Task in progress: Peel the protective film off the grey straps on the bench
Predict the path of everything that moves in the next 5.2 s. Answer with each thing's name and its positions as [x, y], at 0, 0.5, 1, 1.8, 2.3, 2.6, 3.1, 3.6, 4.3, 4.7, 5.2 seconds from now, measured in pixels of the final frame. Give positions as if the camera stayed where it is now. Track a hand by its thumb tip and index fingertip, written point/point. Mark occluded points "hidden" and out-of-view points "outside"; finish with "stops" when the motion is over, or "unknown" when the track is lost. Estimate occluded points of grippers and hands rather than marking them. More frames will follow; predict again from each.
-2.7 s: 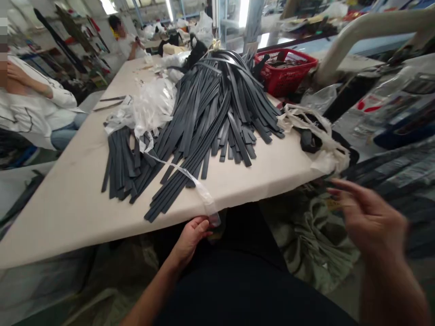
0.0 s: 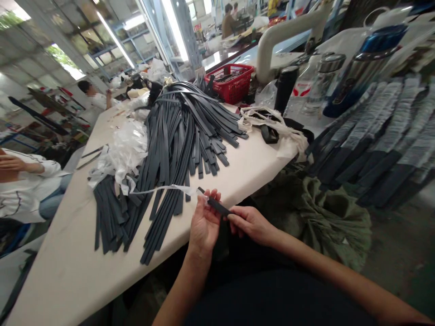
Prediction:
dark grey strap: [228, 214] [244, 222] [246, 227] [249, 230] [246, 231] [232, 227] [234, 235] [189, 167] [220, 204] [215, 203] [231, 224]
clear plastic film sleeve: [170, 187] [174, 190] [176, 191] [168, 194] [172, 191] [176, 188] [181, 196] [88, 74] [164, 153] [170, 161] [188, 185]
left hand: [201, 197]/[207, 194] [203, 198]/[209, 195] [206, 200]/[210, 197] [221, 217]/[225, 214] [231, 225]/[236, 220] [234, 228]/[238, 221] [224, 230]/[230, 226] [138, 113]/[145, 111] [198, 180]/[203, 182] [203, 191]/[208, 191] [225, 215]/[232, 214]
right hand: [228, 218]/[229, 227] [249, 228]/[249, 237] [248, 231]/[248, 239] [258, 235]/[262, 244] [258, 235]/[264, 246] [246, 237]/[250, 244] [244, 241]/[245, 249] [205, 191]/[199, 189] [234, 219]/[240, 230] [225, 216]/[229, 225] [256, 232]/[257, 242]

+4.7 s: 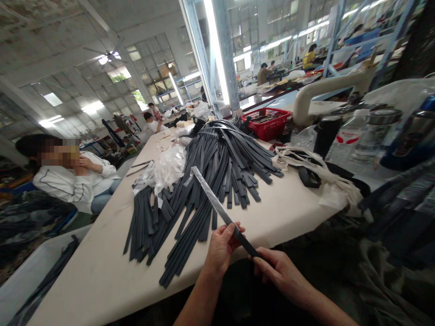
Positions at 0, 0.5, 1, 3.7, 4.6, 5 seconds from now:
dark grey strap: [243, 241] [260, 273] [274, 278] [259, 259] [253, 252] [273, 306]
clear plastic film sleeve: [206, 187] [219, 214] [245, 212] [227, 227] [230, 223] [273, 306]
left hand: [233, 224]/[237, 225] [255, 259]/[262, 260] [306, 322]/outside [283, 279]/[289, 280] [266, 272]/[273, 268] [192, 205]/[196, 200]
right hand: [255, 260]/[257, 273] [293, 295]/[293, 311] [255, 243]/[244, 244] [282, 288]/[283, 304] [285, 293]/[267, 287] unknown

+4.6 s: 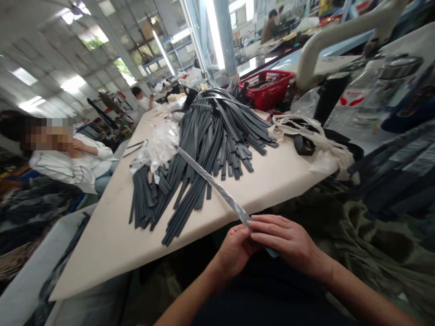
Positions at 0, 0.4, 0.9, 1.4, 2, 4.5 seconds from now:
dark grey strap: [241, 214] [257, 253] [248, 285] [249, 241] [260, 279] [271, 206]
clear plastic film sleeve: [221, 191] [257, 253] [248, 285] [249, 247] [268, 272] [272, 208]
left hand: [252, 229]/[259, 225] [185, 177]/[189, 173] [240, 220]/[249, 218] [253, 214]/[259, 213] [252, 221]/[259, 232] [282, 235]/[280, 236]

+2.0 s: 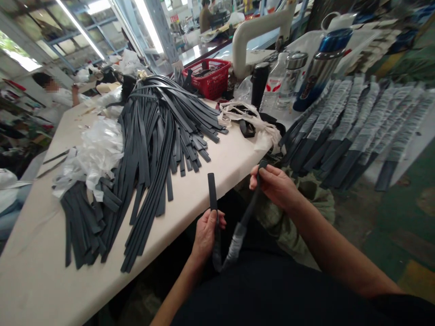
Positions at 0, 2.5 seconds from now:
dark grey strap: [228, 261] [229, 189]
clear plastic film sleeve: [233, 252] [231, 190]
left hand: [214, 209]/[223, 217] [242, 210]/[242, 212]
right hand: [257, 171]/[249, 175] [240, 209]/[240, 211]

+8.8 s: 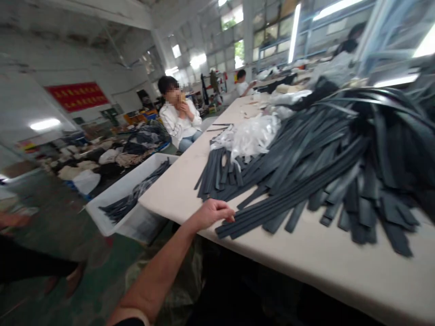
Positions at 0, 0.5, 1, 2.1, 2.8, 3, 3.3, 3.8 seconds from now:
dark grey strap: hidden hidden outside [324, 275] [334, 324] [333, 321] [326, 312] [319, 320]
clear plastic film sleeve: hidden [237, 154] [250, 175] [258, 212] [249, 203] [251, 205] [251, 204] [246, 200]
left hand: [236, 209]/[232, 217] [241, 163]/[236, 168] [254, 191]/[251, 194] [306, 271]/[306, 266] [272, 236]/[272, 240] [276, 240]/[276, 242] [280, 248]/[278, 247] [277, 258]/[279, 258]

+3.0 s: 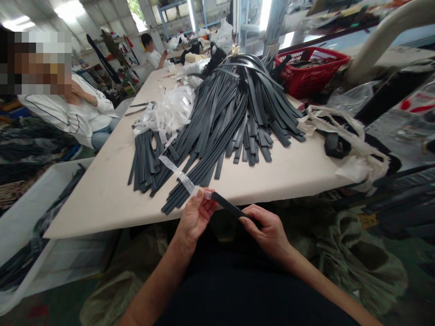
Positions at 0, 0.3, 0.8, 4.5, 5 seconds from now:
dark grey strap: [241, 216] [238, 213] [236, 220] [258, 211] [284, 222]
clear plastic film sleeve: [177, 171] [177, 170] [174, 169] [243, 193] [278, 217]
left hand: [202, 189]/[205, 190] [206, 192]/[207, 193] [207, 200]/[211, 200] [296, 249]/[295, 243] [238, 176]/[241, 170]
right hand: [241, 217]/[241, 223] [237, 216]/[239, 223] [241, 227]/[241, 235] unknown

